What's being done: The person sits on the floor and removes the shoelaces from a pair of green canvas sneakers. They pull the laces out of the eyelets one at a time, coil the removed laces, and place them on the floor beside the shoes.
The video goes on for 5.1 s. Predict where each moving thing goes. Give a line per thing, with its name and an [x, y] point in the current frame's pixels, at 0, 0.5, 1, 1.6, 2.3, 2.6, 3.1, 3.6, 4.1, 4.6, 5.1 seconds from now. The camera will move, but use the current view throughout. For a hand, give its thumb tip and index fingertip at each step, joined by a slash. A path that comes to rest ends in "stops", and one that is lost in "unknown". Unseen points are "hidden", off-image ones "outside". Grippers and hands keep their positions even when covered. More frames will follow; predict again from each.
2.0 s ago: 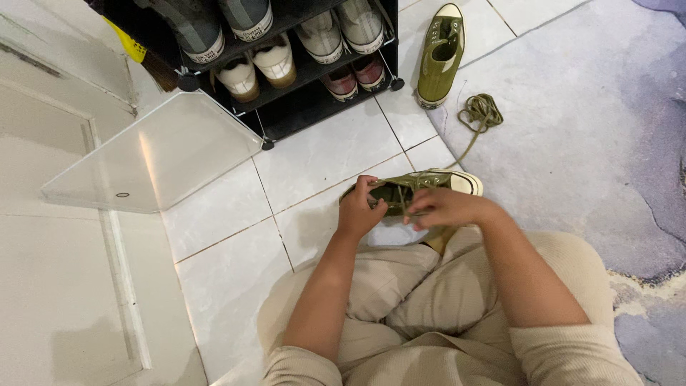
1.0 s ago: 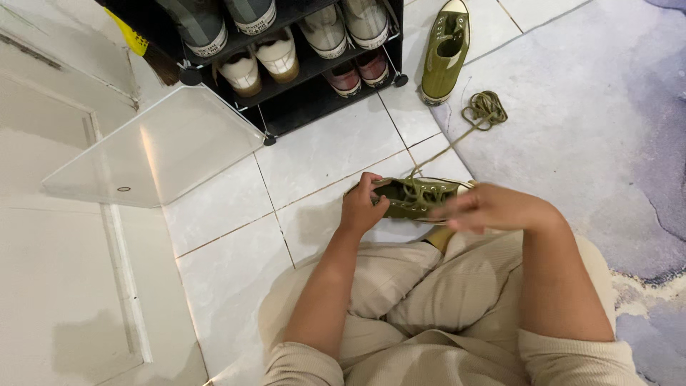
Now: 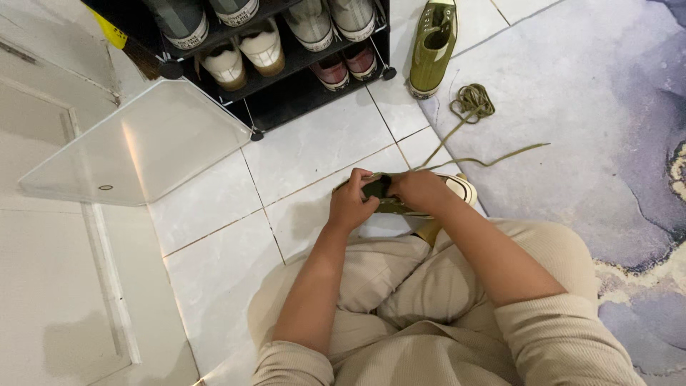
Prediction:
green canvas sneaker: [403, 193] [401, 194] [404, 189] [402, 191] [406, 189] [404, 189] [414, 188] [398, 193] [398, 192] [386, 192] [393, 199]
green shoelace: [445, 164] [445, 159] [423, 180] [423, 181] [427, 177] [421, 181] [426, 175] [406, 184] [387, 183] [340, 179] [316, 202]
left hand: [374, 198]/[367, 176] [376, 200]/[369, 175] [374, 199]/[368, 175] [374, 200]/[368, 176] [376, 199]/[369, 175] [375, 198]/[369, 174] [393, 207]/[391, 168] [369, 178]/[379, 189] [357, 169]/[365, 174] [249, 175]/[227, 187] [375, 204]/[370, 196]
right hand: [399, 197]/[387, 196] [404, 183]/[393, 182] [445, 153]/[438, 145] [463, 136]/[452, 131] [488, 114]/[483, 106] [417, 169]/[407, 148] [375, 205]/[368, 195] [413, 182]/[408, 177] [400, 162]/[401, 140] [405, 198]/[402, 192] [409, 203]/[414, 197]

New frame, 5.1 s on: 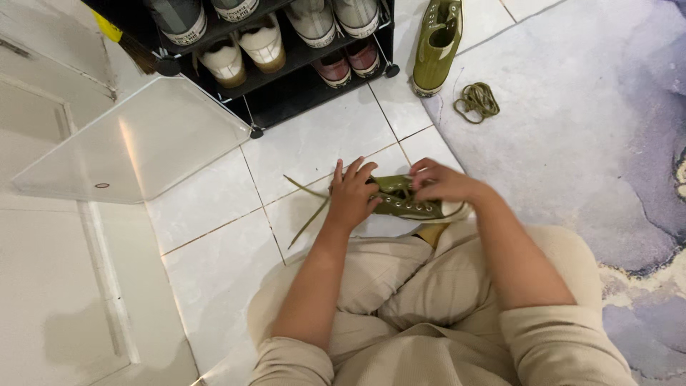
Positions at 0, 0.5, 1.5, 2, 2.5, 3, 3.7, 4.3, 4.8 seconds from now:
green canvas sneaker: [399, 197] [393, 193] [396, 184] [384, 185] [397, 175] [426, 190] stops
green shoelace: [319, 199] [393, 193] [421, 180] [432, 165] [487, 163] [455, 178] [454, 182] [508, 170] [511, 172]
left hand: [379, 202]/[375, 194] [379, 200]/[376, 193] [373, 196]/[368, 192] [369, 195]/[365, 190] [387, 192]/[381, 191] [414, 207]/[409, 205] [413, 207]/[407, 209] stops
right hand: [415, 202]/[420, 196] [407, 200]/[408, 195] [513, 140]/[524, 141] [400, 193]/[403, 186] [425, 181]/[428, 162] [460, 165]/[463, 155] [452, 160]/[449, 158] [435, 166]/[436, 167] [440, 180]/[437, 165]

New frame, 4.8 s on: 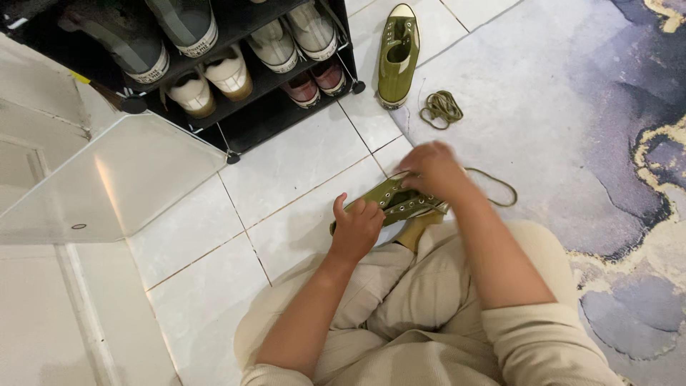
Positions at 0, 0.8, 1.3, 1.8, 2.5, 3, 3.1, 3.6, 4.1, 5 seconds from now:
green canvas sneaker: [392, 202] [390, 203] [374, 205] [368, 195] [285, 316] [265, 335] [266, 331] [269, 317] [265, 312] [281, 323]
green shoelace: [474, 172] [481, 182] [459, 186] [439, 182] [310, 276] [313, 301] [298, 289] [297, 287] [300, 269] [323, 294]
left hand: [381, 214]/[376, 218] [386, 220]/[373, 214] [343, 204]/[350, 197] [337, 211]/[341, 203] [239, 365]/[237, 353] [256, 368]/[257, 353] [258, 359]/[258, 345] [253, 349]/[253, 337] [241, 351]/[240, 340] [277, 354]/[279, 344]
right hand: [409, 186]/[405, 173] [407, 196]/[419, 191] [397, 209]/[398, 205] [381, 191]/[384, 187] [353, 310]/[377, 289] [291, 297]/[303, 289] [303, 294]/[309, 286] [312, 289]/[312, 268] [317, 256]/[319, 251] [310, 267]/[304, 264]

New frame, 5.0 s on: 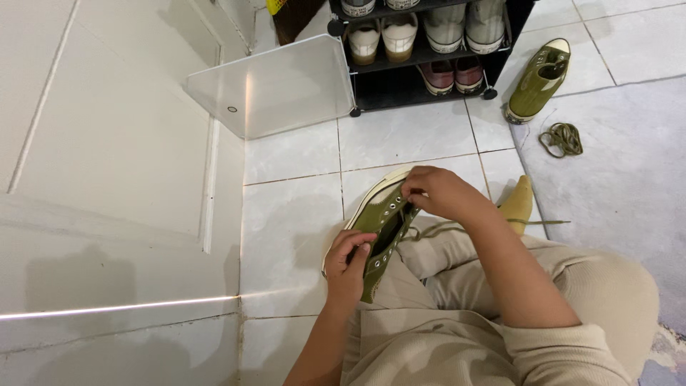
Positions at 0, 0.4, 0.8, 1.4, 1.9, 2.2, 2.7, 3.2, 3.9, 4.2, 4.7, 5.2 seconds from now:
green canvas sneaker: [381, 223] [382, 223] [382, 223] [382, 226] [379, 228] [385, 226] [380, 228] [386, 226] [379, 226] [378, 232] [376, 230] [370, 233]
green shoelace: [414, 225] [413, 226] [414, 228] [414, 229] [409, 231] [416, 190] [408, 228] [447, 207] [426, 212] [443, 213] [456, 203] [469, 200]
left hand: [367, 245]/[372, 238] [361, 237]/[367, 232] [364, 239]/[372, 234] [363, 241]/[369, 234] [353, 242]/[359, 235] [356, 242]/[363, 237] [360, 242]/[368, 237] [360, 240]/[367, 234] [345, 238]/[350, 231] [335, 236]/[340, 226] [330, 233]/[335, 222] [327, 233]/[333, 223]
right hand: [414, 199]/[409, 195] [408, 189]/[412, 190] [405, 198]/[401, 193] [407, 197]/[402, 194] [418, 191]/[402, 180] [441, 142]/[434, 140] [412, 199]/[404, 194] [509, 160]/[529, 144] [427, 207]/[424, 210] [441, 222]/[439, 216] [473, 203]/[477, 200] [533, 190]/[552, 195]

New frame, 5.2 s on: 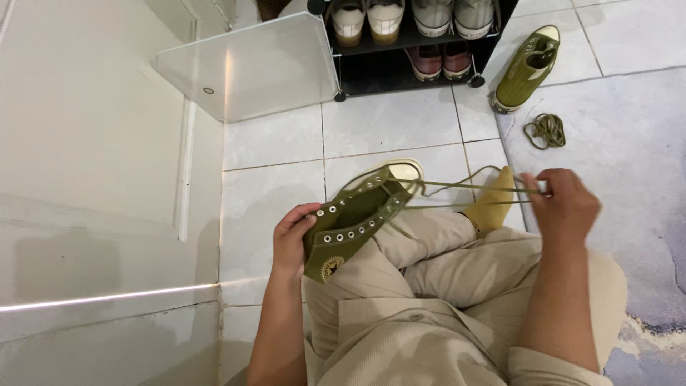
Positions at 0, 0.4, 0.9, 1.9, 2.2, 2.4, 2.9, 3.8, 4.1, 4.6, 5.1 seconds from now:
green canvas sneaker: [358, 220] [361, 221] [364, 218] [366, 215] [372, 215] [370, 225] [368, 224] [368, 225] [370, 223] [372, 227] [375, 229]
green shoelace: [461, 188] [463, 192] [454, 196] [478, 176] [447, 177] [487, 167] [452, 193] [556, 155] [463, 165] [497, 54] [606, 83]
left hand: [314, 218]/[321, 209] [318, 219]/[326, 210] [323, 218]/[330, 209] [333, 218]/[341, 211] [331, 218]/[339, 210] [326, 220]/[334, 213] [328, 216]/[336, 208] [327, 220]/[336, 212] [330, 219]/[340, 212] [334, 224]/[343, 218] [334, 226]/[343, 219]
right hand: [525, 179]/[544, 184] [545, 176]/[546, 190] [494, 193]/[502, 165] [397, 185]/[407, 188] [457, 170]/[463, 168] [619, 129]/[621, 132] [463, 209]/[469, 172] [605, 140]/[602, 144] [481, 152]/[470, 159] [526, 61]/[531, 51] [641, 45]/[628, 52]

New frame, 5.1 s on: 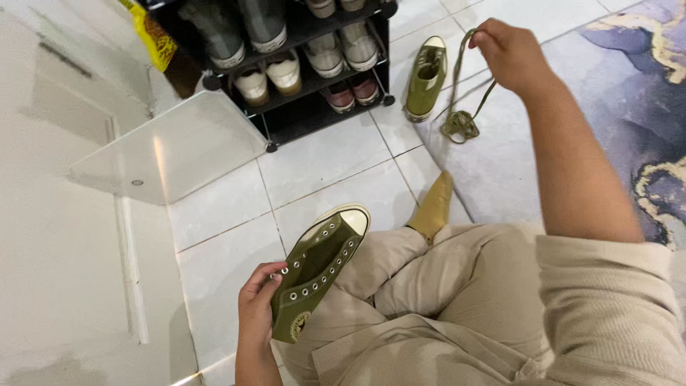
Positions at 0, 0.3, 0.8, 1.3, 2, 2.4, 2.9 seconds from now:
green canvas sneaker: [316, 268] [332, 209] [372, 154] stops
green shoelace: [472, 75] [508, 119] [422, 165] [446, 153] [460, 155] [416, 163] [416, 168]
left hand: [281, 276]/[287, 266] [302, 213]/[306, 200] [410, 192]/[391, 155] [408, 183]/[416, 182] [436, 178]/[436, 183] [368, 135]/[381, 127] [344, 122]/[354, 132]
right hand: [481, 40]/[476, 47] [515, 60]/[510, 62] [430, 170]/[422, 163] [469, 136]/[472, 134] [477, 132]/[480, 128] [451, 161]/[450, 161] [453, 167]/[448, 169]

